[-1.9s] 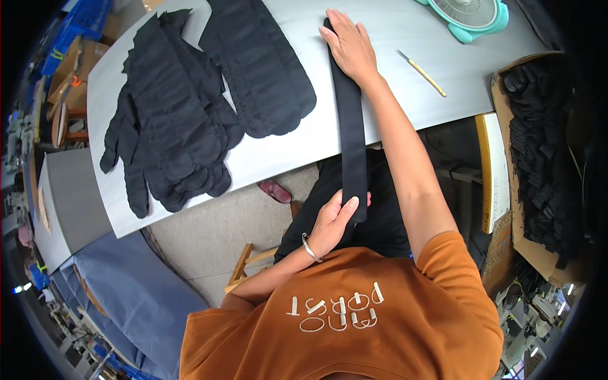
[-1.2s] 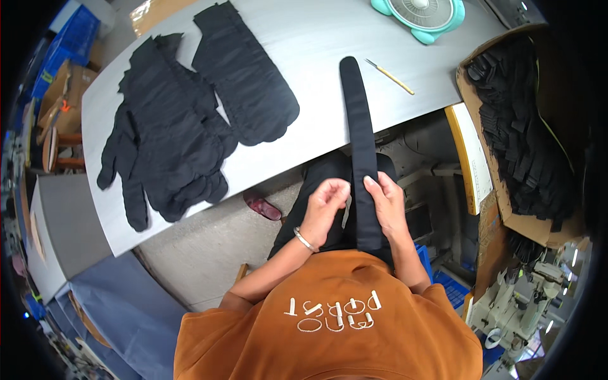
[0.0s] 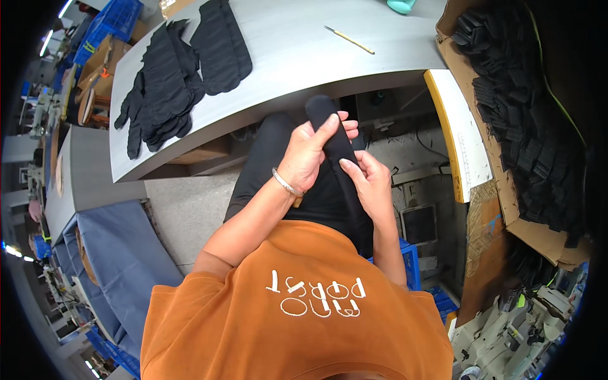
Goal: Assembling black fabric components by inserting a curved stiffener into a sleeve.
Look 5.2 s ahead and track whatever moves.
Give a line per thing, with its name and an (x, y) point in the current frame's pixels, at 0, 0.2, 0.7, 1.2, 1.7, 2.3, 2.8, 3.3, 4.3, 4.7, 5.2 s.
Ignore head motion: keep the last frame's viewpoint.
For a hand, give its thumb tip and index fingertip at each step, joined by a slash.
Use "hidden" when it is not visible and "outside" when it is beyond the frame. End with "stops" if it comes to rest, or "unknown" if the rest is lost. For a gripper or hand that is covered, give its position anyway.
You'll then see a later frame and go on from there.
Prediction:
black fabric sleeve: (348, 176) (344, 178) (307, 106) (292, 108) (295, 101) (282, 106) (293, 101) (292, 99) (310, 143) (329, 175) (337, 187)
left hand: (338, 118)/(345, 117) (341, 107)/(349, 113) (295, 28)/(267, 16) (312, 49)/(291, 29) (291, 98)/(274, 81) (290, 122)/(306, 127) (302, 111)/(321, 115) (300, 115)/(318, 121) (282, 89)/(292, 86) (293, 115)/(304, 99) (316, 147)/(328, 130)
right hand: (343, 162)/(344, 160) (332, 145)/(331, 151) (317, 138)/(313, 146) (303, 161)/(299, 173) (310, 162)/(305, 175) (305, 174)/(303, 182) (315, 178)/(323, 167) (293, 171)/(300, 169) (353, 217)/(348, 215) (356, 214)/(359, 202) (352, 213)/(356, 203)

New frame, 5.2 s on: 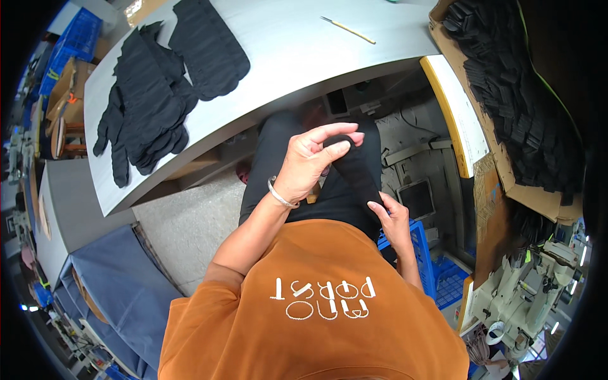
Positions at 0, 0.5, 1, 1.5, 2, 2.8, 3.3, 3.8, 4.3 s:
black fabric sleeve: (361, 182) (411, 232) hidden hidden hidden hidden hidden hidden hidden
grey foam stiffener strip: hidden hidden hidden hidden (511, 96) (294, 114) (352, 138) (353, 147) (321, 135)
left hand: (346, 146)/(352, 127) (274, 99)/(276, 91) (249, 100)/(248, 87) (252, 100)/(253, 90) (252, 99)/(253, 90) (281, 114)/(284, 113) (351, 164)/(351, 157) (265, 109)/(258, 94) (246, 105)/(253, 102)
right hand: (373, 204)/(373, 193) (402, 245)/(402, 241) (401, 201)/(404, 195) (524, 105)/(528, 101) (490, 122)/(496, 113) (404, 151)/(403, 135) (301, 114)/(306, 86) (340, 131)/(333, 112) (275, 116)/(280, 86)

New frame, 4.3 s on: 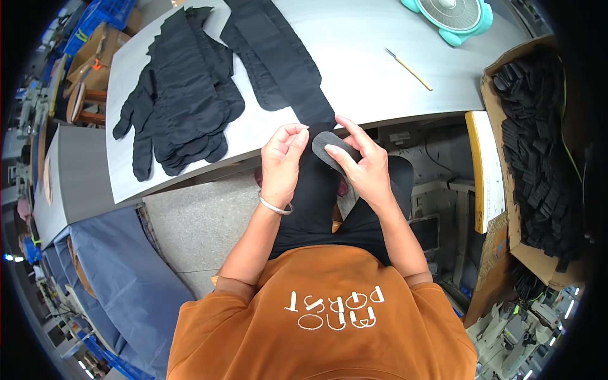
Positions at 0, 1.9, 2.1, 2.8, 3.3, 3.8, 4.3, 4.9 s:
grey foam stiffener strip: (371, 180) (365, 200) (364, 203) (368, 204) (372, 223) (378, 217) (371, 226) (381, 222)
black fabric sleeve: (290, 65) (292, 101) (292, 105) (290, 111) (290, 111) (294, 111) stops
left hand: (301, 131)/(308, 129) (317, 173)/(319, 178) (317, 177)/(321, 181) (319, 185)/(322, 182) (316, 178)/(314, 175) (321, 188)/(318, 185) (321, 181)/(317, 180) (322, 184)/(321, 175)
right hand: (330, 151)/(339, 119) (324, 182)/(326, 172) (323, 186)/(326, 179) (325, 194)/(333, 190) (327, 181)/(332, 177) (327, 190)/(330, 182) (329, 181)/(334, 175) (329, 188)/(333, 182)

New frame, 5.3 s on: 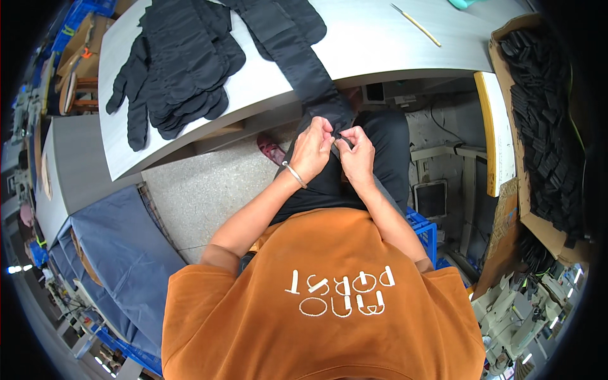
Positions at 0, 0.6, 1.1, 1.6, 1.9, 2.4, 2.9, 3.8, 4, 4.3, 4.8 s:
grey foam stiffener strip: (380, 188) (386, 188) (393, 184) (377, 190) (373, 190) (370, 191) (362, 191) (360, 186) (358, 185) (357, 188) (359, 173)
black fabric sleeve: (300, 65) (295, 70) (302, 70) (298, 78) (298, 79) (299, 82) (293, 87) (298, 81) (300, 81) (313, 75) (296, 79)
left hand: (330, 140)/(326, 131) (335, 140)/(331, 135) (336, 137)/(336, 133) (341, 144)/(336, 144) (333, 139)/(342, 151) (342, 145)/(344, 152) (348, 135)/(355, 138) (337, 127)/(357, 136) (348, 133)/(355, 137) (346, 130)/(351, 134) (334, 116)/(350, 123)
right hand: (338, 139)/(343, 134) (342, 140)/(344, 131) (347, 137)/(348, 130) (349, 136)/(352, 131) (351, 139)/(352, 136) (356, 142)/(358, 141) (347, 150)/(356, 149) (350, 147)/(357, 144) (346, 144)/(355, 132) (350, 133)/(357, 138) (341, 170)/(348, 143)

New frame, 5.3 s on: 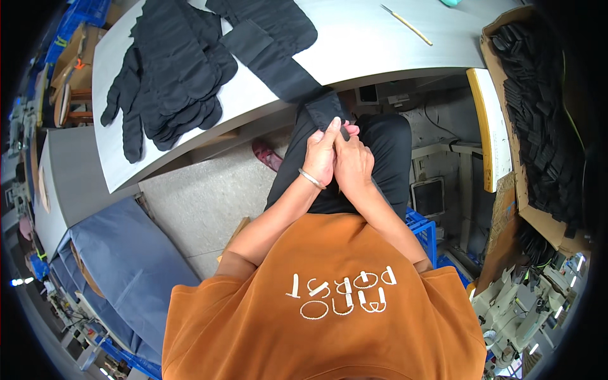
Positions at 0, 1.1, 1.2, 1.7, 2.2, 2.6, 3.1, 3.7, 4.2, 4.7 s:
grey foam stiffener strip: (361, 177) (366, 169) (366, 164) (359, 165) (355, 148) (369, 100) (362, 91) (370, 100) (360, 120) (362, 128)
black fabric sleeve: (293, 80) (291, 71) (288, 70) (290, 76) (281, 72) (320, 22) (307, 12) (329, 31) (315, 59) (327, 57)
left hand: (336, 120)/(349, 126) (332, 114)/(340, 119) (323, 110)/(334, 114) (328, 117)/(337, 120) (313, 95)/(327, 102) (335, 21)/(343, 34) (329, 14)/(334, 28) (364, 62)/(369, 73) (338, 76)/(351, 83) (358, 102)/(363, 103)
right hand: (342, 149)/(335, 128) (323, 128)/(324, 129) (325, 132)/(326, 132) (341, 158)/(336, 141) (327, 135)/(327, 130) (345, 75)/(346, 59) (337, 68)/(330, 34) (356, 90)/(354, 87) (358, 136)/(355, 107) (352, 128)/(355, 110)

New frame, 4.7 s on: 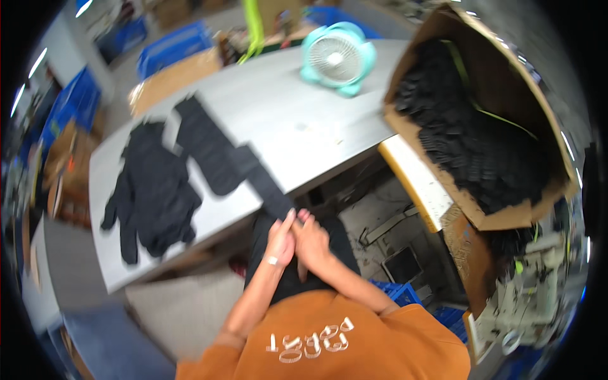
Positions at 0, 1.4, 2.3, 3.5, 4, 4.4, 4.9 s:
grey foam stiffener strip: (302, 231) (293, 223) (294, 229) (290, 227) (283, 236) (290, 221) (290, 222)
black fabric sleeve: (264, 183) (254, 179) (266, 186) (260, 194) (261, 201) (279, 189) (281, 193)
left hand: (292, 213)/(297, 212) (275, 201)/(283, 205) (288, 210)/(293, 211) (278, 205)/(286, 207) (271, 208)/(283, 208) (297, 219)/(306, 220) (264, 206)/(299, 209)
right hand: (296, 233)/(294, 219) (284, 224)/(284, 222) (294, 231)/(294, 230) (299, 241)/(289, 222) (296, 229)/(295, 219) (263, 158)/(267, 164) (265, 157)/(271, 165)

